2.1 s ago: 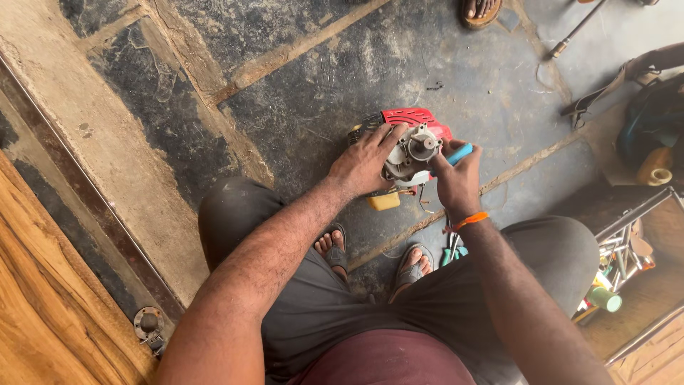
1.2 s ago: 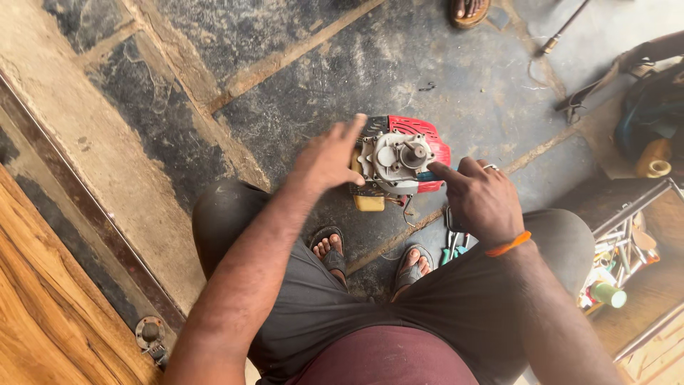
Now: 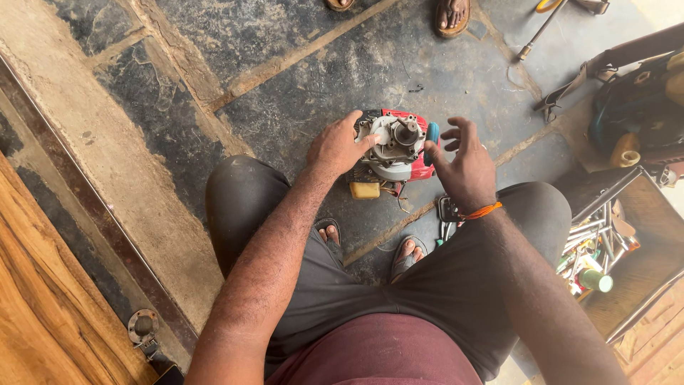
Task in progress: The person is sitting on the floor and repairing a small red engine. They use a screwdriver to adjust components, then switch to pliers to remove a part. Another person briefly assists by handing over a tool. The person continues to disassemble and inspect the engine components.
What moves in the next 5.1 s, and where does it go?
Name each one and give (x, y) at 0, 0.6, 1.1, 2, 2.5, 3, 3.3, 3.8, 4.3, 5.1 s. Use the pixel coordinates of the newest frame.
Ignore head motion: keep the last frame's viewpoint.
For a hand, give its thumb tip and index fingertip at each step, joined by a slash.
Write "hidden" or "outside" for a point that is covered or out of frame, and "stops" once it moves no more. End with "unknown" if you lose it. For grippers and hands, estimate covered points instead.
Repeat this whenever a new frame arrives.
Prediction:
small red and silver engine: (392, 151) (387, 139) (384, 140) (368, 142) stops
blue T-handle screwdriver: (431, 143) (422, 126) (414, 129) (380, 137) (398, 136) (398, 132) (395, 133) (396, 129) (392, 142) (396, 131)
left hand: (377, 137)/(355, 111) (371, 125)/(351, 101) (369, 130)/(351, 107) (431, 231)/(437, 215) unknown
right hand: (431, 148)/(447, 123) (419, 132)/(441, 113) (422, 142)/(412, 121) (378, 139)/(388, 127) (403, 148)/(400, 132) (405, 141)/(394, 131) (396, 143)/(401, 123) (393, 139)/(406, 124) (399, 147)/(392, 134) (395, 139)/(407, 122)

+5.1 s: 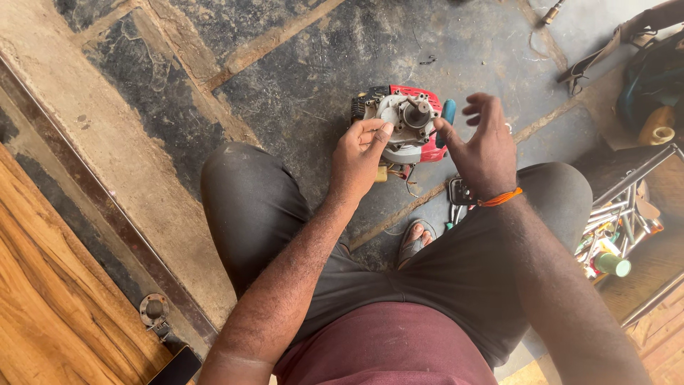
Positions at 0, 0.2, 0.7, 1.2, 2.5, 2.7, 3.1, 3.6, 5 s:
blue T-handle screwdriver: (445, 122) (446, 123) (446, 125) (442, 127) (443, 126) (444, 119) (445, 120) (431, 128) (526, 99)
left hand: (390, 127)/(382, 124) (391, 127)/(383, 125) (392, 128)/(383, 125) (395, 131)/(386, 127) (406, 139)/(395, 134) (403, 139)/(392, 136) (405, 139)/(394, 135) (415, 121)/(406, 82) (403, 91)/(408, 93)
right hand: (443, 132)/(460, 109) (445, 136)/(446, 109) (450, 126)/(451, 114) (448, 126)/(459, 106) (446, 138)/(444, 110) (450, 126)/(451, 115) (440, 131)/(442, 104) (436, 139)/(427, 120) (515, 101)/(531, 91)

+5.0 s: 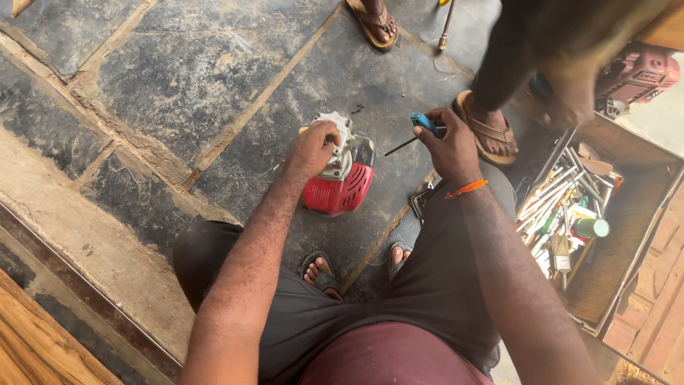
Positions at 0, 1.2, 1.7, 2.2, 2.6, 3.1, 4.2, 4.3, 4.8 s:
L-shaped metal hex key: hidden hidden hidden hidden hidden hidden hidden (442, 145) (363, 156)
left hand: (334, 148)/(338, 148) (344, 178)/(336, 175) (346, 177)/(336, 176) (303, 168)/(303, 164) (316, 163)/(314, 158) (311, 167)/(306, 160) (314, 162)/(310, 158) stops
right hand: (415, 130)/(427, 117) (452, 265)/(454, 264) (469, 250)/(465, 248) (510, 173)/(509, 168) (437, 174)/(451, 163) (522, 168)/(519, 164) (523, 151)/(512, 148) (462, 163)/(457, 165) (362, 156)/(361, 158)

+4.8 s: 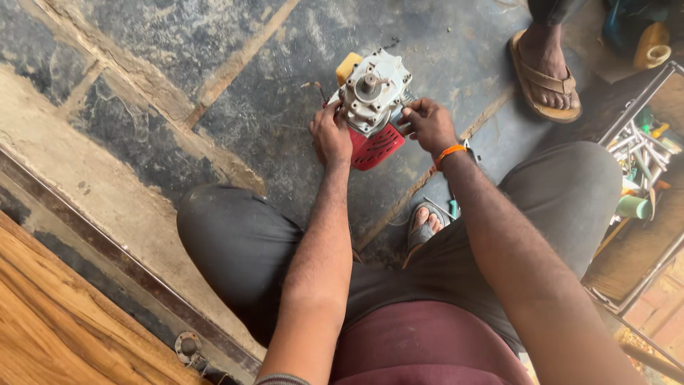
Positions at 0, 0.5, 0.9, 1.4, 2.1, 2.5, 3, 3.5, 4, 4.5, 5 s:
small red and silver engine: (369, 107) (369, 107) (369, 107) (369, 107) (369, 107) (364, 106) (354, 97) (352, 94) (354, 95) stops
L-shaped metal hex key: (404, 106) (398, 111) (396, 112) (391, 121) (402, 119) (398, 103) (381, 91) (380, 89) (379, 90) (386, 89) (392, 97)
left hand: (344, 110)/(339, 99) (341, 115)/(336, 104) (334, 108)/(329, 106) (310, 166)/(317, 169) (329, 104)/(297, 103) (386, 58)/(364, 46) (361, 25)/(343, 33) (357, 28)/(342, 27) (365, 34)/(340, 30) (373, 42)/(347, 34) (377, 44)/(357, 32)
right hand: (402, 106)/(401, 108) (395, 111)/(397, 112) (392, 118)/(396, 120) (382, 121)/(382, 122) (395, 117)/(395, 120) (388, 103)/(392, 98) (380, 91)/(378, 87) (375, 90)/(379, 87) (377, 92)/(377, 90) (384, 95)/(388, 98) (399, 108)/(391, 96)

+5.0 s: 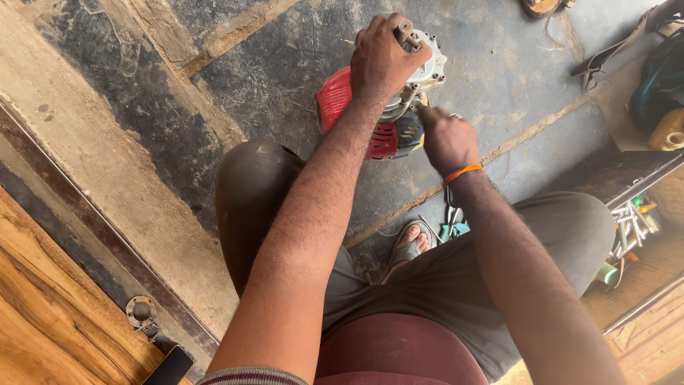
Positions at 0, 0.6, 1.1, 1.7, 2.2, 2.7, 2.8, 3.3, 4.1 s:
small red and silver engine: (383, 98) (384, 98) (384, 102) (377, 127) (374, 116) (372, 108) stops
L-shaped metal hex key: (421, 107) (446, 114) (430, 121) (436, 136) (418, 108) (378, 140) (376, 139) (365, 135) (362, 142)
left hand: (425, 47)/(406, 26) (422, 50)/(403, 31) (415, 51)/(399, 32) (385, 110)/(373, 45) (362, 114)/(374, 64) (370, 142)/(323, 64) (372, 149)/(327, 69) (351, 147)/(329, 61) (352, 145)/(329, 60)
right hand: (425, 121)/(419, 106) (466, 107)/(459, 110) (424, 143)/(416, 140) (439, 124)/(441, 131) (429, 122)/(422, 115) (376, 135)/(372, 138) (373, 133)/(370, 135) (366, 131)/(362, 134) (363, 138)/(361, 140)

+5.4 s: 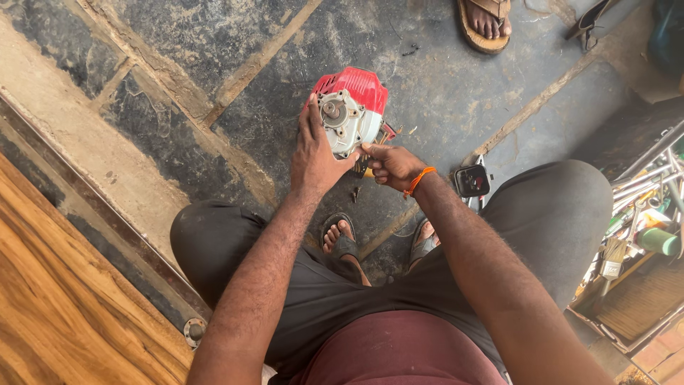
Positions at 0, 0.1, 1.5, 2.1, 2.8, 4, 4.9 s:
L-shaped metal hex key: (363, 152) (361, 156) hidden hidden hidden (385, 155) (414, 143)
left hand: (359, 154)/(311, 97) (360, 155)/(309, 95) (348, 152)/(306, 87) (349, 155)/(307, 92) (352, 161)/(310, 97) (350, 159)/(296, 114) (348, 141)/(339, 141)
right hand: (364, 144)/(358, 154) (360, 151)/(357, 159) (354, 141)/(348, 157) (351, 146)/(348, 164) (357, 153)/(352, 165) (387, 157)/(391, 165) (422, 145)/(425, 158)

